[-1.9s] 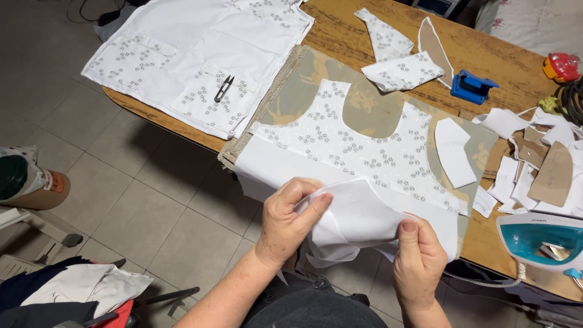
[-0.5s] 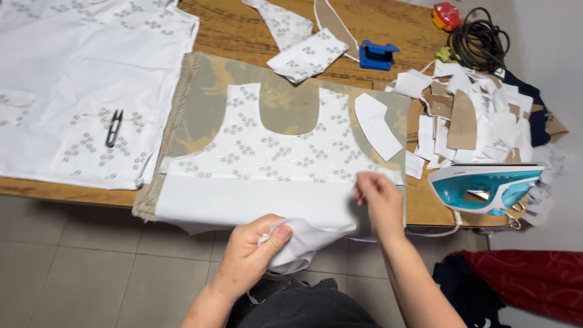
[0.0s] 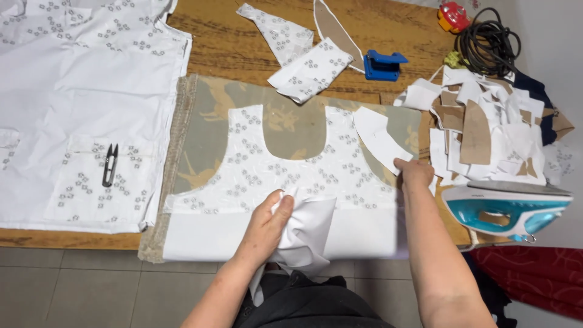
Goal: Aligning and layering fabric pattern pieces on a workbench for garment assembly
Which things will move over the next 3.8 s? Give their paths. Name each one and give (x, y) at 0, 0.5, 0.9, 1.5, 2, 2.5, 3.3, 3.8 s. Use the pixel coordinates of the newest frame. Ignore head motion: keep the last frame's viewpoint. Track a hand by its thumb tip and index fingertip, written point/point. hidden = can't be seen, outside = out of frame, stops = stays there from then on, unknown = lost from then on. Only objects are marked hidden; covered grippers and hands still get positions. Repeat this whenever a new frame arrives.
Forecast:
plain white fabric panel: (302, 232) (297, 217) (307, 209) (302, 207) (303, 208) (302, 254) stops
curved brown pattern piece with white fabric backing: (380, 138) (358, 248) (286, 240) (291, 229) (289, 231) (285, 222) stops
small metal sewing pin: hidden hidden (277, 244) (287, 232) (292, 232) (284, 224) hidden hidden
left hand: (299, 205)/(301, 206) (291, 193)/(284, 179) (303, 214)/(302, 206) (286, 215)/(285, 200) (280, 220)/(279, 199) (301, 235)/(296, 210) (287, 228)/(277, 206) (288, 223)/(270, 207)
right hand: (396, 162)/(412, 164) (384, 259)/(377, 251) (333, 228)/(350, 235) (337, 218)/(349, 224) (340, 216)/(351, 221) (339, 214)/(351, 220) (336, 219)/(351, 221) (337, 220)/(345, 224)

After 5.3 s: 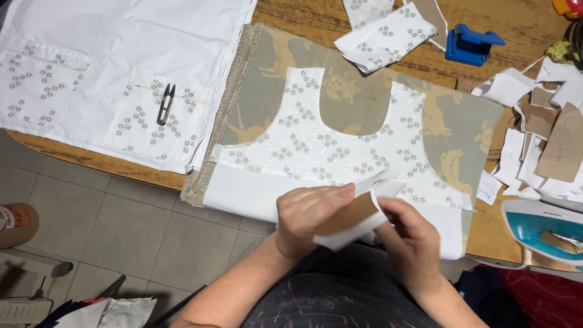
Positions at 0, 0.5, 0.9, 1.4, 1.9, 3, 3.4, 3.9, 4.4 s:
plain white fabric panel: (378, 185) (379, 174) (377, 169) (354, 172) (336, 149) stops
curved brown pattern piece with white fabric backing: (351, 219) (382, 216) (385, 207) (380, 196) (385, 207) (389, 189) (387, 202) (377, 193) (380, 187)
small metal sewing pin: hidden hidden hidden hidden (396, 219) (399, 193) (400, 206) (379, 202) (384, 200)
left hand: (352, 219)/(351, 194) (355, 198)/(376, 190) (357, 192)/(378, 183) (340, 184)/(366, 173) (326, 152)/(362, 158) (337, 187)/(325, 175) (350, 215)/(358, 189) (366, 189)/(372, 191) (373, 195)/(352, 196)
right hand: (374, 220)/(374, 202) (377, 216)/(377, 204) (406, 202)/(389, 199) (383, 197)/(384, 192) (421, 220)/(413, 196) (445, 189)/(458, 164) (429, 193)/(440, 169) (403, 197)/(414, 183) (380, 201)/(390, 191)

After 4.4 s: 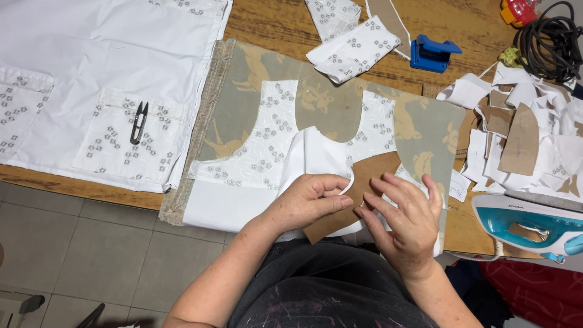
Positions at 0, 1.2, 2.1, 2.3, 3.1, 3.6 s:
plain white fabric panel: (312, 157) (312, 157) (312, 157) (261, 201) (293, 144) (293, 144)
curved brown pattern piece with white fabric backing: (357, 193) (329, 202) (313, 212) (322, 260) (357, 199) outside
small metal sewing pin: (362, 205) hidden hidden hidden hidden outside
left hand: (351, 202)/(331, 204) (323, 199)/(322, 196) (304, 224)/(298, 213) (304, 286)/(297, 255) (349, 200)/(347, 178) outside
right hand: (358, 207)/(366, 196) (414, 196)/(410, 203) (302, 272)/(292, 264) (311, 199)/(307, 197) (352, 251)/(350, 255) outside

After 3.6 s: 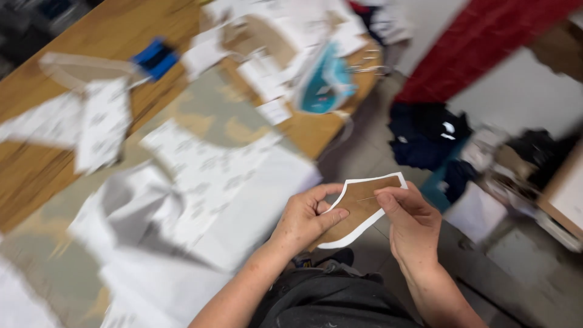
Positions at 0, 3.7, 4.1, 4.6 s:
curved brown pattern piece with white fabric backing: (358, 210) outside outside (546, 237)
left hand: (345, 212)/(350, 190) outside outside (574, 229)/(552, 232)
right hand: (383, 195)/(383, 194) outside outside (560, 209)/(537, 199)

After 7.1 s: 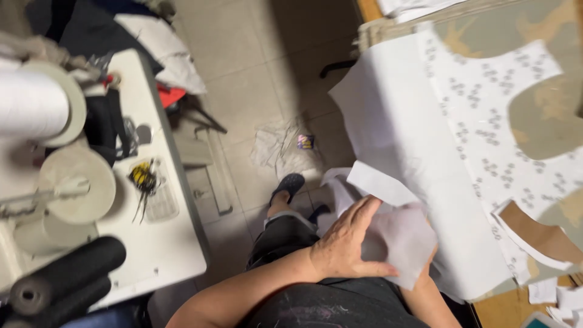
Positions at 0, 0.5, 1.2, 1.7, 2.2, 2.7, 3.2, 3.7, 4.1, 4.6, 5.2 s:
plain white fabric panel: (392, 219) (416, 177) (347, 119) (278, 134) (334, 90) (284, 116) (349, 127) (378, 90) (378, 91) (366, 106) (374, 111)
left hand: (396, 275)/(383, 195) (353, 161)/(372, 149) (324, 127)/(329, 127) (285, 112)/(289, 113) (333, 128)/(318, 136) (246, 97)/(249, 101) (319, 143)/(314, 129) (341, 101)/(340, 98) (330, 107)/(323, 100) (318, 113)/(308, 111) (331, 112)/(318, 115)
right hand: (374, 197)/(385, 174) (418, 193)/(463, 151) (389, 144)/(402, 107) (367, 129)/(361, 125) (330, 154)/(350, 135) (341, 161)/(343, 161) (389, 160)/(403, 160) (430, 152)/(434, 135) (432, 149)/(430, 139) (425, 156)/(424, 148) (445, 159)/(460, 150)

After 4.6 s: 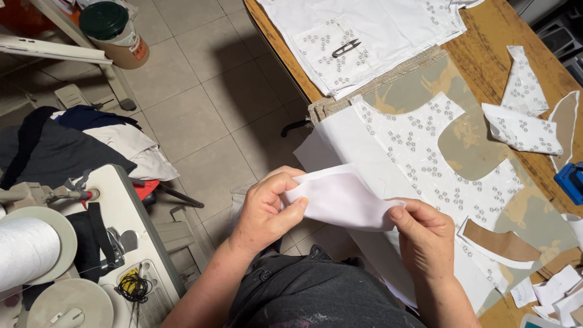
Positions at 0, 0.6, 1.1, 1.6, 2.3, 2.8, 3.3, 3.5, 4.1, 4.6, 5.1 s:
plain white fabric panel: (342, 199) (355, 207) (357, 205) (355, 201) (359, 220) (343, 224) (367, 242) (373, 244) (385, 242) (379, 227) (398, 184)
left hand: (304, 202)/(296, 203) (314, 199)/(304, 203) (313, 200)/(301, 205) (310, 200)/(301, 204) (341, 218)/(328, 222) (341, 221)/(332, 223) (311, 249)/(305, 242) (306, 252)/(287, 239) (302, 199)/(301, 198) (313, 204)/(311, 200) (365, 143)/(368, 127)
right hand: (393, 212)/(390, 204) (408, 211)/(416, 201) (411, 212)/(415, 206) (406, 214)/(413, 207) (367, 240)/(389, 176) (343, 225)/(352, 216) (405, 244)/(401, 233) (421, 240)/(418, 229) (474, 250)/(470, 238) (473, 268)/(474, 254) (497, 160)/(505, 152)

